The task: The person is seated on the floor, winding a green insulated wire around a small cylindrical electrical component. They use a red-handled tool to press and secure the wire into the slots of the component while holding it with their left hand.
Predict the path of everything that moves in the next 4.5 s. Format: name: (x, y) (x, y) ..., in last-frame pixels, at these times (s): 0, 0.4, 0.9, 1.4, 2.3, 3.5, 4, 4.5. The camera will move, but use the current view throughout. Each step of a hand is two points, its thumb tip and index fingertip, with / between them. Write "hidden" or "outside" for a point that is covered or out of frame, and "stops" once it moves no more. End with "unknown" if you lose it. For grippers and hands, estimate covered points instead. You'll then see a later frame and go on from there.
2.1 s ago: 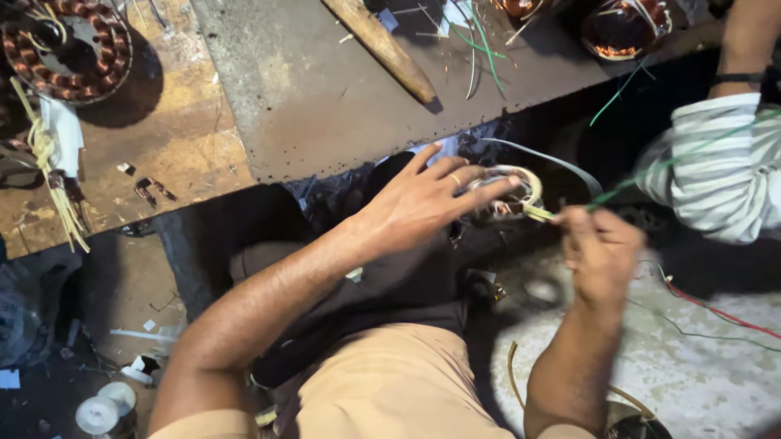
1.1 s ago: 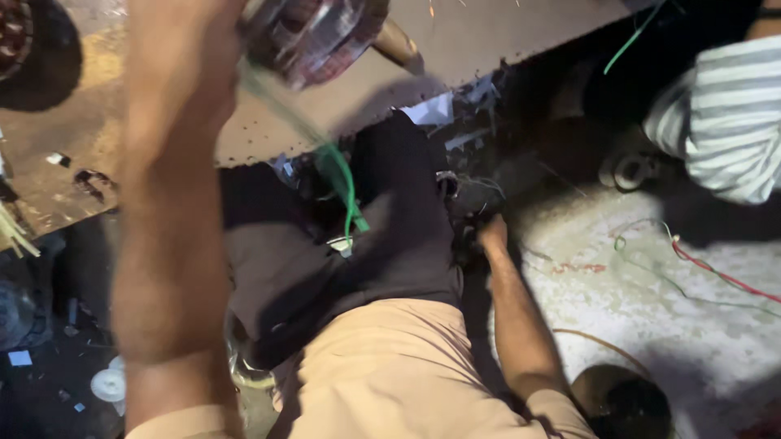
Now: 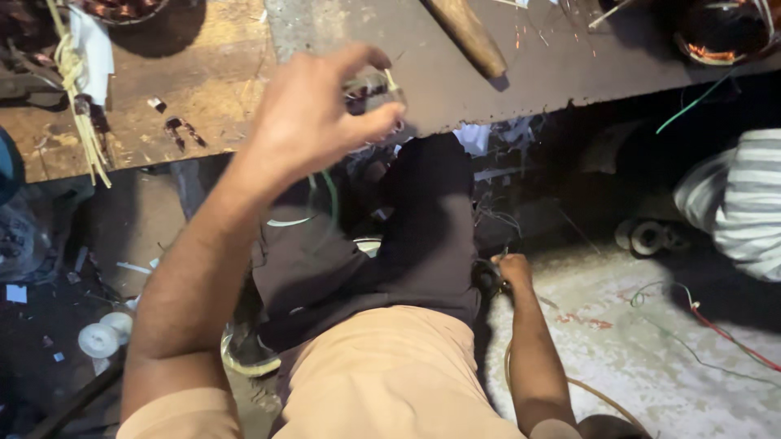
small copper-wound stator with green lead wires: (366, 107) (350, 108) (338, 104) (331, 104) (330, 103) (332, 97) (334, 99) (311, 106)
red-handled metal tool: (497, 260) (506, 259) (375, 186) (373, 187) (341, 184) (354, 182) (355, 190) (376, 174)
left hand: (397, 115)/(379, 65) (398, 97)/(376, 60) (390, 105)/(340, 82) (381, 93)/(335, 94) (376, 91)/(338, 87) (374, 78)/(337, 86) (383, 88)/(336, 95) (331, 116)/(312, 56)
right hand: (483, 248)/(492, 256) (494, 242)/(506, 248) (356, 258)/(361, 249) (383, 184)/(380, 199) (325, 216)/(346, 217) (324, 186)/(348, 195) (321, 187)/(338, 192) (352, 159)/(353, 138)

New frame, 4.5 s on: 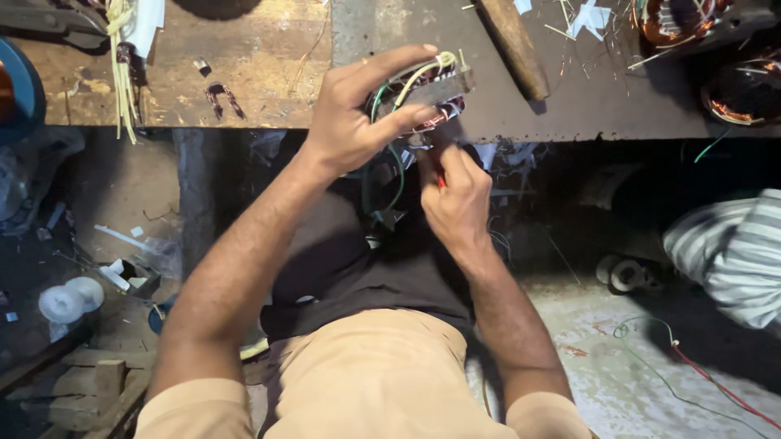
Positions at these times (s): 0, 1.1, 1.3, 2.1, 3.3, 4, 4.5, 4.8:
small copper-wound stator with green lead wires: (421, 95) (436, 82) (438, 81) (444, 76) (458, 82) (455, 81) (461, 76) (462, 78)
red-handled metal tool: (439, 174) (448, 173) (439, 171) (452, 180) (456, 180) (458, 166) (446, 152) (444, 157)
left hand: (439, 109)/(437, 48) (458, 61)/(457, 39) (462, 56)/(460, 31) (473, 61)/(459, 31) (490, 78)/(441, 63) (484, 72)/(446, 40) (490, 73)/(452, 44) (488, 72)/(457, 44)
right hand: (420, 155)/(429, 135) (439, 161)/(434, 134) (438, 165)/(428, 132) (442, 168)/(442, 156) (447, 164)/(446, 136) (456, 166)/(458, 163) (453, 162)/(460, 166) (446, 170)/(454, 176)

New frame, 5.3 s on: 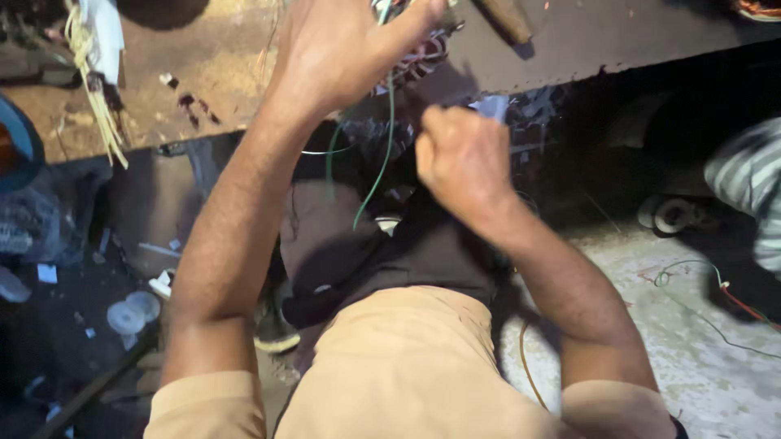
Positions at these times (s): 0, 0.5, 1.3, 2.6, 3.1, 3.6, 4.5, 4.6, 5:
red-handled metal tool: (421, 119) (420, 122) (413, 131) (447, 135) (430, 123) (422, 129) (427, 127) (429, 143) (456, 136)
left hand: (432, 18)/(398, 10) (429, 15)/(405, 21) (432, 8)/outside (445, 15)/outside (453, 13)/outside (443, 12)/(424, 8) outside/(413, 1) outside outside/(436, 10)
right hand: (431, 133)/(437, 138) (426, 131)/(434, 139) (420, 135)/(429, 142) (443, 127)/(427, 91) (438, 127)/(435, 115) (428, 131)/(434, 135) (430, 133)/(435, 131) (430, 137)/(431, 126) (437, 114)/(432, 82)

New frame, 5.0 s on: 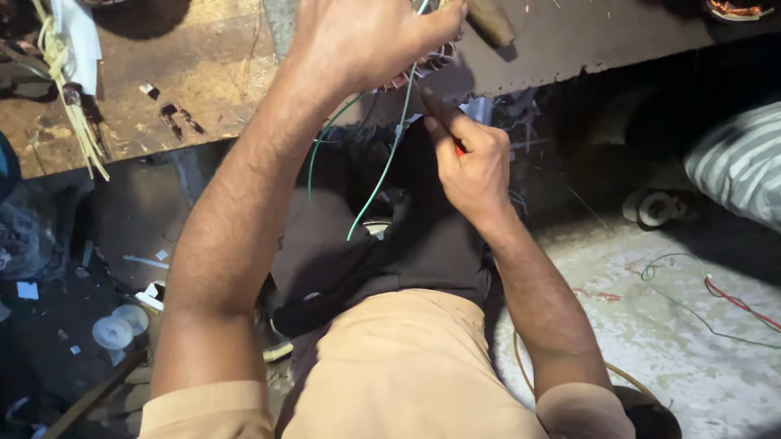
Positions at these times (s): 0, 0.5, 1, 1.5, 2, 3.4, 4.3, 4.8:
small copper-wound stator with green lead wires: (422, 44) (426, 38) (417, 45) (407, 53) (405, 58) (402, 67) (403, 69) (409, 72)
red-handled metal tool: (451, 139) (434, 118) (398, 148) (596, 185) (435, 177) (429, 151) (417, 156) (413, 164)
left hand: outside/(430, 16) (456, 13)/(427, 4) (503, 26)/(477, 30) (468, 52)/(441, 1) (465, 58)/(414, 7) (470, 49)/(396, 31) (473, 48)/(409, 15) (475, 50)/(427, 20)
right hand: (432, 118)/(427, 86) (437, 127)/(445, 130) (409, 144)/(410, 137) (634, 195)/(648, 128) (417, 157)/(419, 131) (412, 138)/(409, 112) (414, 148)/(403, 119) (414, 155)/(415, 144)

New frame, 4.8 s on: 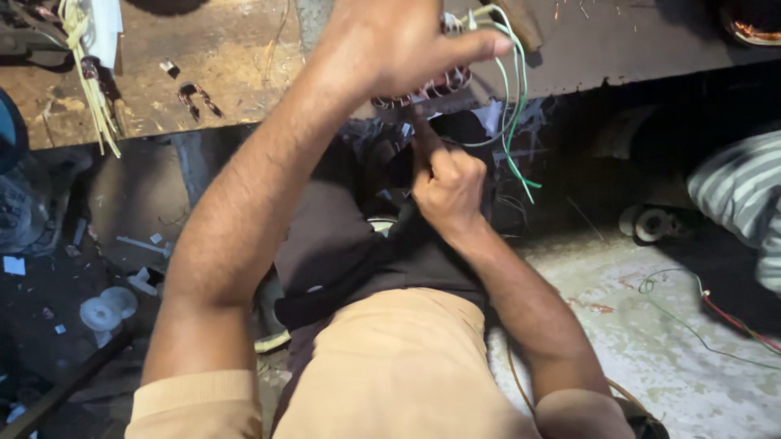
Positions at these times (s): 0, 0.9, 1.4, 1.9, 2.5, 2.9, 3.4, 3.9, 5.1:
red-handled metal tool: (425, 159) (426, 135) (448, 172) (457, 141) (438, 141) (435, 122) (430, 129) (427, 142) (420, 134)
left hand: (501, 45)/(451, 11) (492, 36)/(450, 17) (493, 33)/outside (496, 40)/outside (499, 37)/outside (496, 29)/(470, 14) (501, 24)/(471, 32) (497, 29)/(462, 31) (493, 26)/(458, 10)
right hand: (426, 150)/(428, 139) (424, 140)/(424, 127) (432, 148)/(432, 117) (438, 130)/(436, 96) (444, 145)/(427, 102) (441, 136)/(452, 139) (437, 140)/(435, 124) (432, 144)/(434, 137) (429, 143)/(433, 138)

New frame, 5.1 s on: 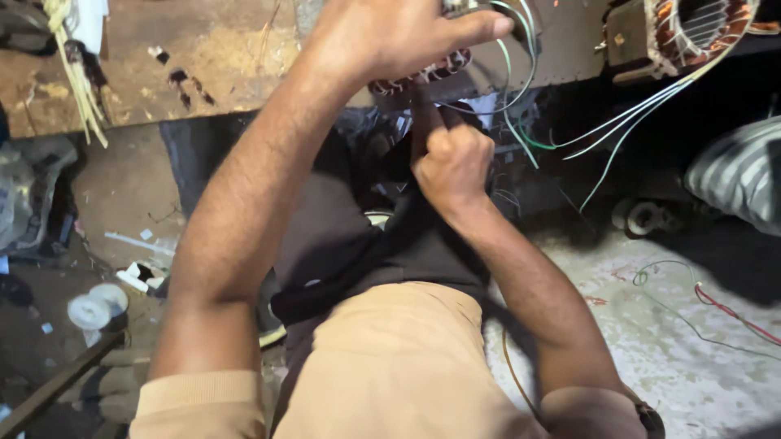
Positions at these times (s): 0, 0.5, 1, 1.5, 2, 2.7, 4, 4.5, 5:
small copper-wound stator with green lead wires: (430, 49) (434, 46) (445, 38) (450, 37) (456, 37) (457, 33) (447, 37) (451, 28) (416, 36)
red-handled metal tool: (422, 132) (432, 136) (440, 135) (447, 135) (448, 141) (453, 148) (467, 140) (440, 123) (443, 218)
left hand: (501, 23)/(465, 7) (504, 24)/(465, 2) (509, 28)/outside (513, 27)/outside (518, 33)/outside (516, 37)/(442, 15) (507, 29)/outside (513, 24)/outside (432, 54)/outside
right hand: (431, 141)/(436, 136) (434, 132)/(431, 104) (425, 115)/(428, 86) (429, 117)/(433, 88) (432, 122)/(435, 90) (436, 125)/(441, 94) (460, 128)/(449, 91) (448, 129)/(444, 108) (433, 206)/(431, 180)

